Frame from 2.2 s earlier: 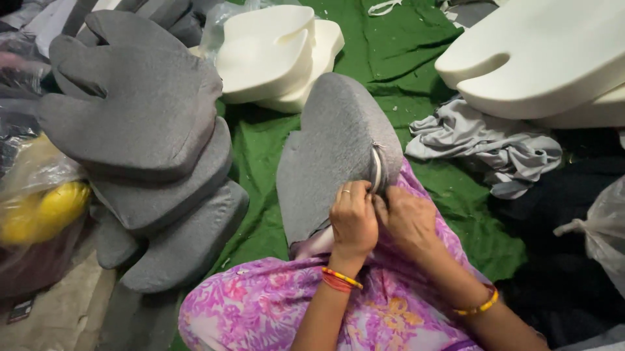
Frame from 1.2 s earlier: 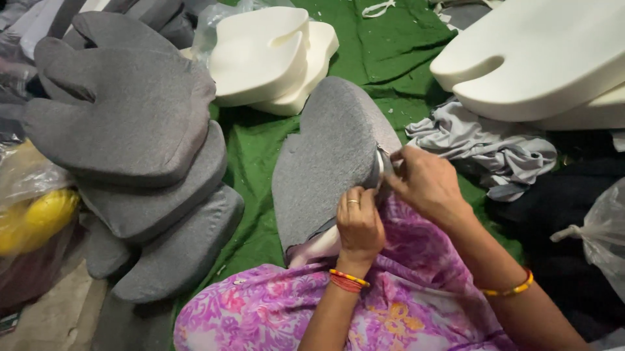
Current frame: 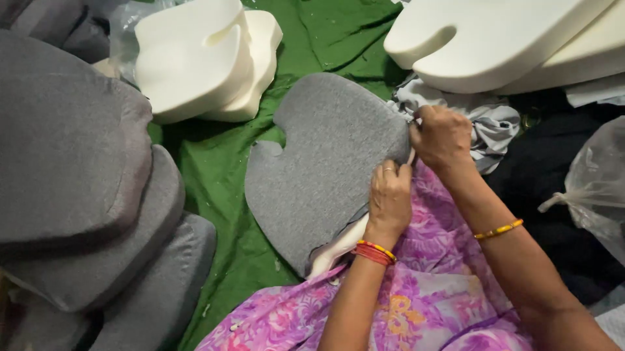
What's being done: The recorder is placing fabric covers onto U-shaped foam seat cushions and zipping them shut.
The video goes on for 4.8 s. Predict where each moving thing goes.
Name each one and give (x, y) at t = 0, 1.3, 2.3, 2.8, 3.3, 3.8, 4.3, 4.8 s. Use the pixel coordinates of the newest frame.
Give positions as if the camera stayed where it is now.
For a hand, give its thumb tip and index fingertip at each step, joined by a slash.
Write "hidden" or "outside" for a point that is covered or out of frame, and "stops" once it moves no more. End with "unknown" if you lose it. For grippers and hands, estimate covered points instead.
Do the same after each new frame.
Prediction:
U-shaped foam cushion in gray zippered cover: (322, 171) (315, 173) (315, 174) (336, 196) (321, 189) (324, 185) (326, 182) (320, 188)
left hand: (403, 182)/(405, 178) (381, 194)/(377, 195) (331, 208)/(323, 209) (323, 189)/(323, 189) (347, 189)/(339, 184) (361, 195)/(359, 189) (367, 192)/(365, 185) (391, 193)/(364, 194)
right hand: (413, 129)/(424, 123) (381, 136)/(384, 130) (365, 161)/(371, 163) (362, 206)/(369, 155) (354, 183)/(360, 153) (378, 231)/(384, 201) (397, 193)/(399, 161) (391, 198)/(390, 185)

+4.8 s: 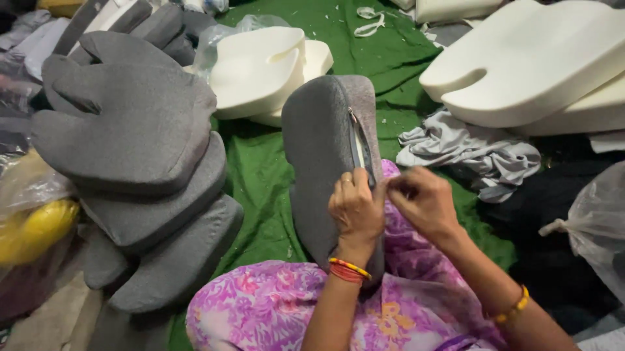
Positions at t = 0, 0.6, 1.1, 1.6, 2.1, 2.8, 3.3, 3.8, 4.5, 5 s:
U-shaped foam cushion in gray zippered cover: (334, 171) (335, 174) (335, 173) (339, 171) (329, 156) (327, 162) (327, 160) (322, 158) (321, 152) (325, 150)
left hand: (393, 184)/(370, 183) (374, 190)/(371, 198) (378, 198)/(368, 195) (343, 228)/(335, 222) (358, 201)/(353, 201) (361, 214)/(359, 212) (363, 217)/(358, 195) (362, 218)/(361, 202) (362, 220)/(358, 200) (361, 221)/(358, 214)
right hand: (394, 191)/(395, 180) (358, 117)/(356, 108) (371, 185)/(373, 179) (356, 243)/(385, 194) (364, 197)/(375, 167) (390, 189)/(391, 178) (357, 166)/(356, 156) (354, 162)/(357, 153) (348, 172)/(354, 164) (359, 208)/(365, 203)

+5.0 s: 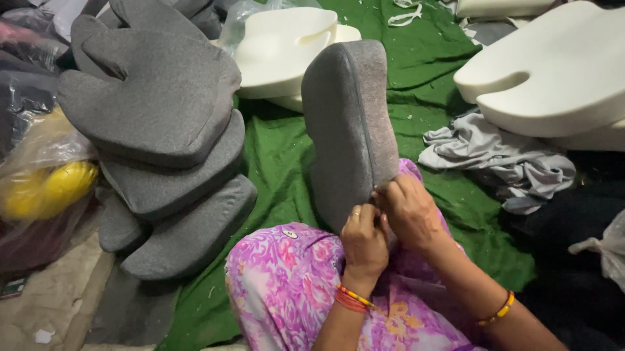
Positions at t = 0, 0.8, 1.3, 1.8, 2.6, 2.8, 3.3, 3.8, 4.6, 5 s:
U-shaped foam cushion in gray zippered cover: (352, 138) (377, 128) (391, 131) (394, 137) (399, 148) (397, 147) (386, 140) (364, 142) (359, 226) (346, 196)
left hand: (381, 215)/(379, 208) (372, 225)/(365, 216) (388, 211)/(386, 209) (431, 169)/(430, 166) (432, 213)/(430, 203) (426, 220)/(412, 204) (423, 210)/(397, 191) (350, 198)/(338, 210) (284, 249)/(268, 252) (255, 204)/(237, 221)
right hand: (380, 202)/(387, 198) (397, 187)/(401, 183) (400, 223)/(409, 223) (469, 156)/(467, 163) (452, 212)/(458, 209) (427, 229)/(436, 228) (450, 212)/(452, 211) (406, 216)/(409, 208) (325, 206)/(340, 191) (293, 188)/(307, 176)

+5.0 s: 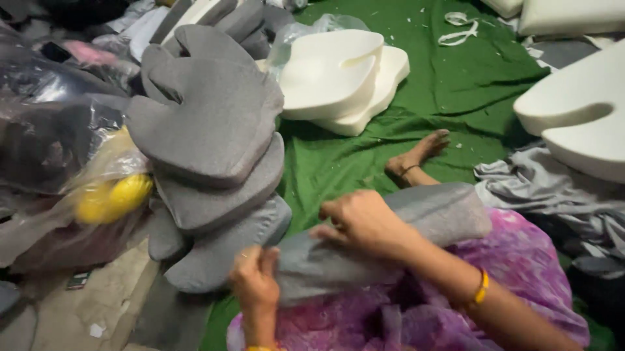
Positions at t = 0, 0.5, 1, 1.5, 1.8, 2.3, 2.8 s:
U-shaped foam cushion in gray zippered cover: (371, 246) (332, 201) (323, 183) (319, 182) (323, 192) (389, 195) (387, 196)
left hand: (278, 248)/(261, 262) (244, 192)/(229, 204) (276, 149)/(265, 160) (254, 157)/(249, 174) (235, 196)/(235, 210) (271, 180)/(277, 172) (254, 194)/(273, 200)
right hand: (314, 237)/(331, 222) (279, 198)/(297, 179) (320, 143)/(337, 125) (367, 140)/(366, 118) (388, 190)/(397, 139) (342, 201)/(327, 132) (337, 191)/(335, 129)

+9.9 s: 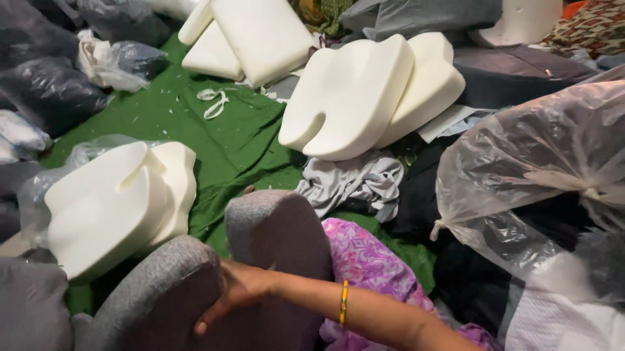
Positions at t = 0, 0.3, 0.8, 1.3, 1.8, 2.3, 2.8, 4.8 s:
U-shaped foam cushion in gray zippered cover: (215, 297) (242, 297) (225, 298) (213, 314) outside outside outside (220, 294)
left hand: (82, 344)/(87, 327) (169, 259)/(170, 248) (158, 286)/(144, 288) (47, 332)/(47, 331) outside outside outside unknown
right hand: (204, 329)/(180, 281) (221, 341)/(191, 293) (198, 341)/(177, 287) outside/(146, 291) outside/(146, 302) (215, 297)/(185, 269) (225, 227)/(204, 218) (295, 310)/(269, 244)

